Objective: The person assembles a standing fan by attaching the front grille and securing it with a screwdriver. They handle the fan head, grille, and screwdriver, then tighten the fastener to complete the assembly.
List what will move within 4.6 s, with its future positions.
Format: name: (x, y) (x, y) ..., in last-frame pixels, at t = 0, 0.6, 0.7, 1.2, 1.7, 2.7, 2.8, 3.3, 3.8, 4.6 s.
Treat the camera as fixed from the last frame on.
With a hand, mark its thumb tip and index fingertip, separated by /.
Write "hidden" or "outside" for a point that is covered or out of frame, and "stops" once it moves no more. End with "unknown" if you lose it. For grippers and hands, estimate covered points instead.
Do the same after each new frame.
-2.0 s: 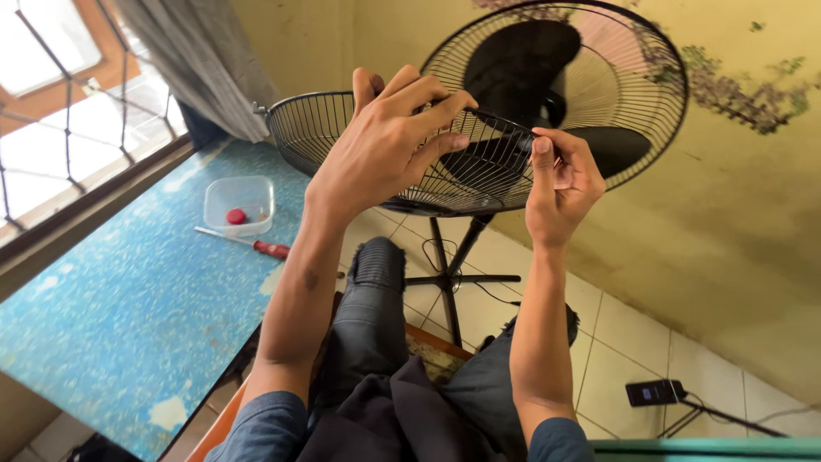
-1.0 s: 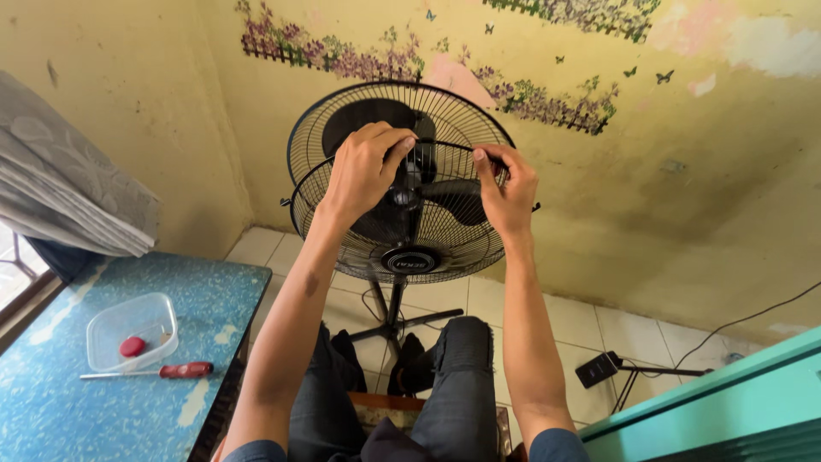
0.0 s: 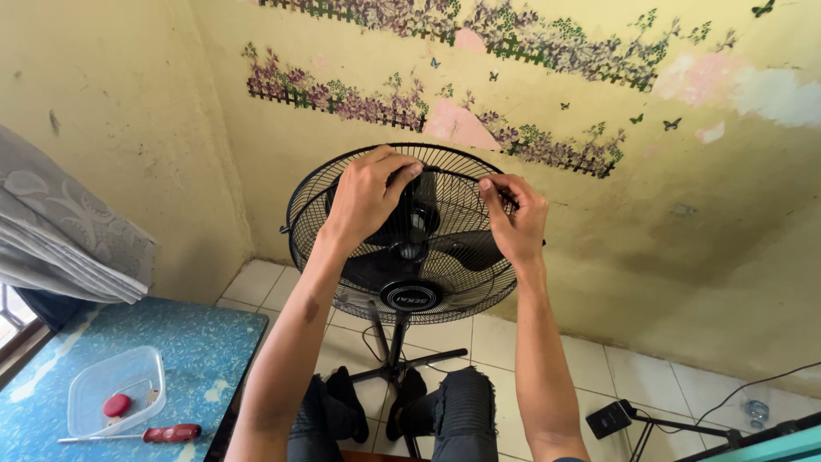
black wire front fan grille: (413, 246) (419, 224) (420, 220) (428, 221) (432, 215) (421, 208) stops
black standing fan: (410, 239) (425, 212) (428, 215) (429, 226) (434, 220) (425, 214) stops
left hand: (417, 169)/(414, 163) (428, 153)/(423, 146) (431, 149)/(424, 142) (440, 140)/(433, 136) (435, 128)/(434, 126) (427, 124)/(428, 119) (427, 124)/(428, 117) (420, 128)/(423, 119) (421, 125)/(415, 122) (422, 128)/(423, 128)
right hand: (484, 182)/(484, 183) (490, 165)/(491, 164) (493, 162)/(495, 162) (498, 143)/(494, 141) (499, 138)/(499, 145) (491, 133)/(491, 140) (490, 133)/(491, 140) (486, 137)/(487, 135) (485, 141)/(485, 138) (483, 134)/(483, 134)

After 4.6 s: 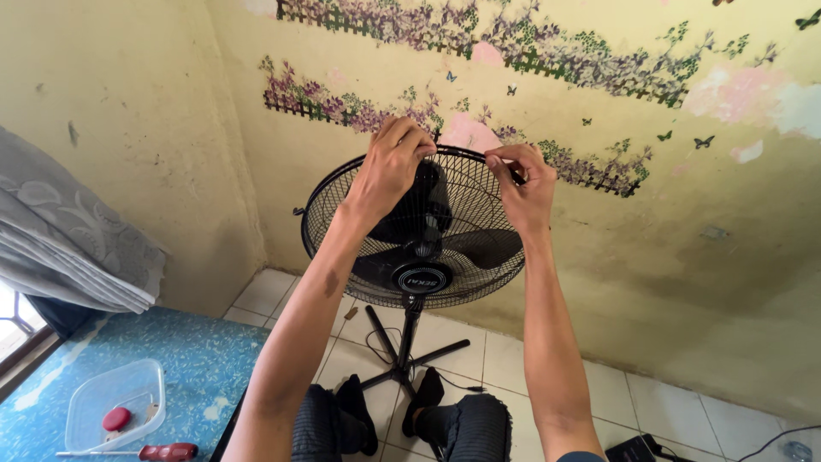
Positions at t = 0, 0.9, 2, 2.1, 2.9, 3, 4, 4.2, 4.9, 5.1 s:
black standing fan: (423, 237) (420, 238) (425, 234) (423, 232) (422, 234) (423, 235) (442, 234) (439, 233) (431, 229) (430, 229)
left hand: (426, 150)/(427, 149) (425, 150)/(425, 149) (432, 143)/(427, 139) (430, 142)/(425, 139) (426, 145)/(425, 140) (426, 147)/(424, 143) (499, 185)/(514, 157) (538, 210)/(526, 169) (529, 198)/(518, 176) (529, 197)/(518, 177)
right hand: (490, 155)/(490, 155) (490, 159)/(488, 159) (486, 149)/(488, 150) (485, 149)/(486, 150) (476, 153)/(480, 151) (477, 153)/(480, 151) (518, 211)/(545, 184) (524, 219)/(549, 195) (545, 229)/(531, 228) (549, 227)/(535, 228)

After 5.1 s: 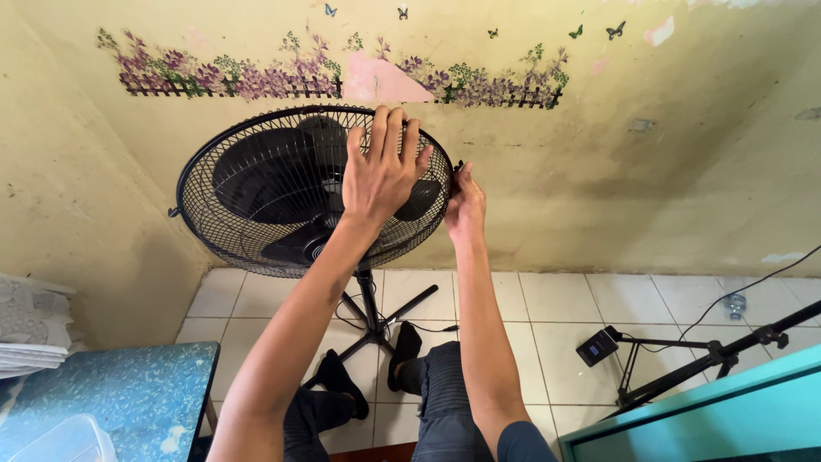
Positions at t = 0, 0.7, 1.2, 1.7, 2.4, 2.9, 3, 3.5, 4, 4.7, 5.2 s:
black wire front fan grille: (316, 195) (312, 196) (302, 203) (304, 215) (307, 206) (310, 208) (312, 206) (318, 202) (318, 203) (329, 198) (329, 198)
black standing fan: (333, 201) (331, 202) (310, 212) (298, 229) (300, 221) (303, 223) (306, 222) (314, 218) (317, 216) (331, 210) (330, 209)
left hand: (425, 142)/(407, 121) (422, 140)/(405, 123) (362, 159)/(356, 121) (249, 213)/(167, 180) (180, 220)/(193, 207) (179, 215)/(189, 203) (183, 215)/(187, 203) (186, 214)/(198, 208) (195, 231)/(176, 217) (193, 235)/(187, 220) (192, 235)/(189, 221)
right hand: (468, 167)/(454, 171) (462, 155)/(458, 156) (400, 153)/(410, 125) (263, 182)/(277, 142) (184, 189)/(174, 164) (186, 192)/(175, 166) (184, 192)/(175, 166) (185, 192)/(173, 167) (173, 196)/(180, 170) (177, 198)/(186, 170) (177, 196)/(187, 169)

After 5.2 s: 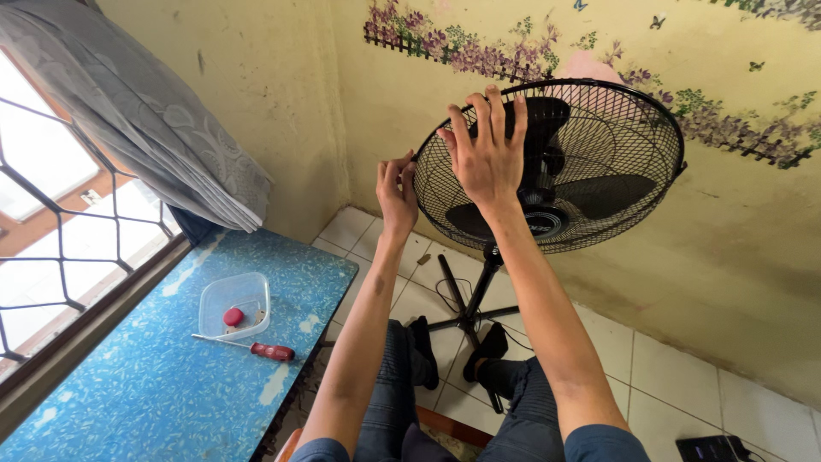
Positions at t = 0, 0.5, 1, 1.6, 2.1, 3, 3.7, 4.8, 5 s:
black wire front fan grille: (548, 169) (526, 177) (514, 178) (500, 160) (497, 164) (510, 167) (502, 159) (510, 154) (516, 164)
black standing fan: (544, 180) (529, 184) (523, 188) (511, 173) (515, 180) (531, 182) (520, 173) (518, 167) (524, 173)
left hand: (408, 165)/(411, 152) (400, 160)/(403, 150) (536, 233)/(541, 208) (534, 236)/(534, 214) (527, 249)/(539, 241) (523, 254)/(536, 239) (522, 256)/(531, 238) (518, 252)/(522, 242) (513, 256)/(523, 249)
right hand: (439, 126)/(455, 107) (533, 206)/(550, 183) (619, 239)/(615, 227) (556, 244)/(549, 238) (558, 249)/(564, 243) (543, 240)/(579, 230) (533, 233)/(585, 227) (526, 239)/(575, 230) (521, 247)/(548, 229)

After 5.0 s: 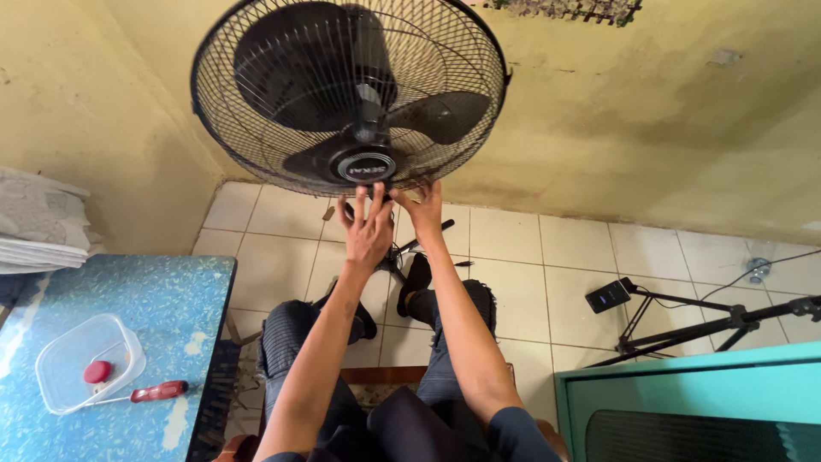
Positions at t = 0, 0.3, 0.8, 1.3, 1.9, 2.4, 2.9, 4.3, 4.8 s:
black wire front fan grille: (354, 103) (360, 105) (357, 114) (311, 109) (308, 101) (304, 105) (322, 110) stops
black standing fan: (367, 110) (372, 114) (370, 123) (332, 120) (329, 114) (327, 119) (342, 124) (343, 119) (344, 117)
left hand: (383, 208)/(387, 198) (364, 214)/(353, 203) (385, 207)/(383, 187) (345, 211)/(389, 176) (353, 206)/(378, 174) (354, 205)/(378, 176) (359, 208)/(387, 185) (354, 205)/(382, 184) (362, 202)/(382, 183)
right hand: (393, 194)/(418, 166) (406, 198)/(426, 170) (440, 182)/(431, 175) (423, 182)/(413, 180) (427, 178)/(420, 176) (472, 160)/(432, 148) (483, 161)/(442, 140) (437, 180)/(430, 186) (437, 188)/(431, 178)

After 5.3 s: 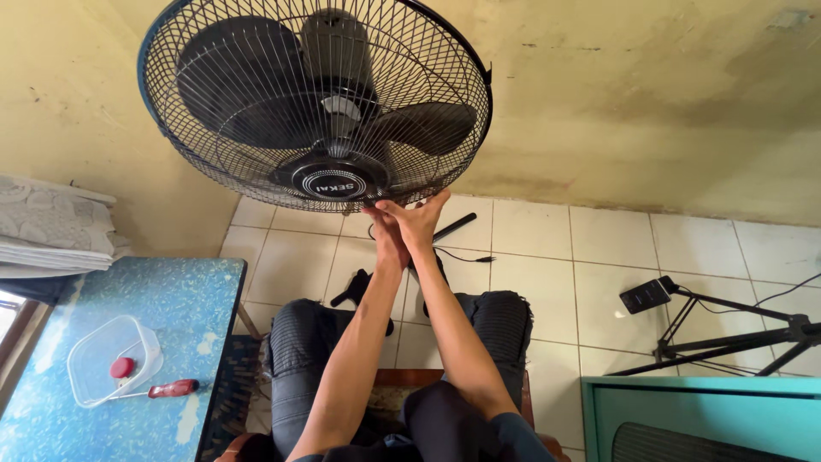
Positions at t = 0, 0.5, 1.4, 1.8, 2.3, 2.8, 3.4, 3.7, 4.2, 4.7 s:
black wire front fan grille: (319, 108) (311, 103) (336, 116) (337, 117) (351, 105) (360, 99) (366, 100) (367, 101) (318, 121) (318, 121)
black standing fan: (339, 118) (333, 110) (354, 122) (360, 125) (374, 120) (382, 119) (384, 119) (384, 122) (347, 130) (347, 130)
left hand: (364, 211)/(392, 196) (368, 206)/(393, 189) (305, 214)/(301, 199) (312, 210)/(310, 198) (327, 204)/(334, 193) (338, 199)/(348, 186) (340, 197)/(344, 184) (334, 195)/(338, 192) (314, 218)/(302, 197) (303, 258)/(349, 212)
right hand: (377, 200)/(427, 179) (390, 195)/(430, 175) (376, 213)/(394, 201) (354, 216)/(395, 201) (362, 205)/(380, 190) (361, 204)/(363, 194) (364, 205)/(391, 195) (361, 207)/(398, 198) (364, 221)/(391, 207) (328, 302)/(336, 247)

